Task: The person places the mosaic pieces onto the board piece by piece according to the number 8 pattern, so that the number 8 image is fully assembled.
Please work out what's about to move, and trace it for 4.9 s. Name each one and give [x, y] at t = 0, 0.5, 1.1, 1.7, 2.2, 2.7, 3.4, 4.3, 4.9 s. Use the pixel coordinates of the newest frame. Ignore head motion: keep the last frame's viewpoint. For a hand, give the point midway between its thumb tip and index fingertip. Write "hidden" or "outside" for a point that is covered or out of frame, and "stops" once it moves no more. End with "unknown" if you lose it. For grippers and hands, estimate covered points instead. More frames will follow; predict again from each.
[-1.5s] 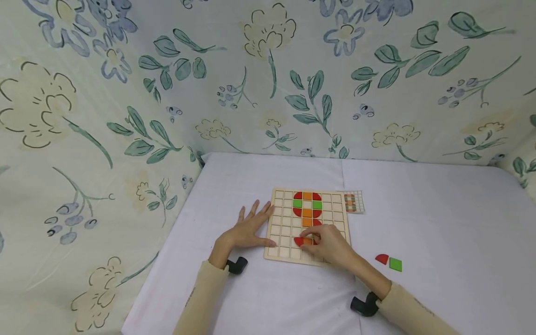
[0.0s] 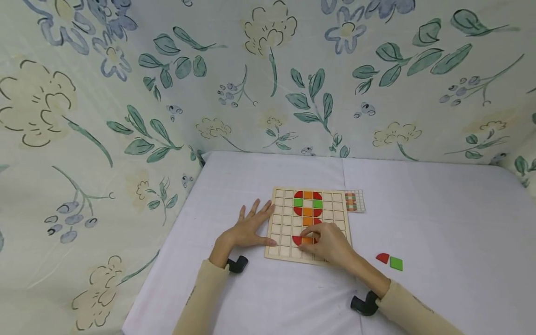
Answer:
green square tile: [396, 263] [396, 263] [396, 263] [396, 263] [395, 260] [393, 257] [356, 240] [309, 232] [302, 231]
right hand: [305, 244] [343, 241] [395, 254] [406, 266] [403, 264] [401, 260] [363, 243] [316, 235] [308, 233]

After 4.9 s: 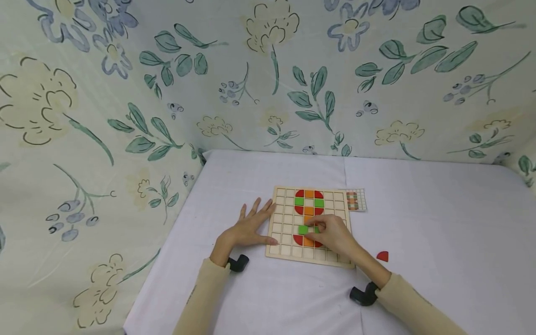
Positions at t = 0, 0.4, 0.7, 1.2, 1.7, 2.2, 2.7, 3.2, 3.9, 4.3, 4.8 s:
red quarter-circle tile: [384, 256] [384, 256] [384, 256] [384, 256] [384, 256] [384, 256] [384, 256] [384, 256] [383, 256] [382, 254] [373, 246]
right hand: [309, 232] [310, 232] [308, 231] [305, 231] [328, 231] [382, 251] [394, 259] [392, 258] [390, 258] [389, 257] [380, 248]

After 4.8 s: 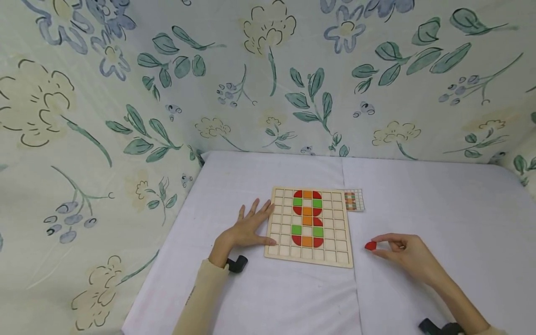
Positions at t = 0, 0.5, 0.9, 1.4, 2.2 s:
red quarter-circle tile: [370, 246] [331, 227] [308, 222] [299, 221] [297, 220]
right hand: [378, 248] [338, 230] [314, 224] [304, 223] [303, 222]

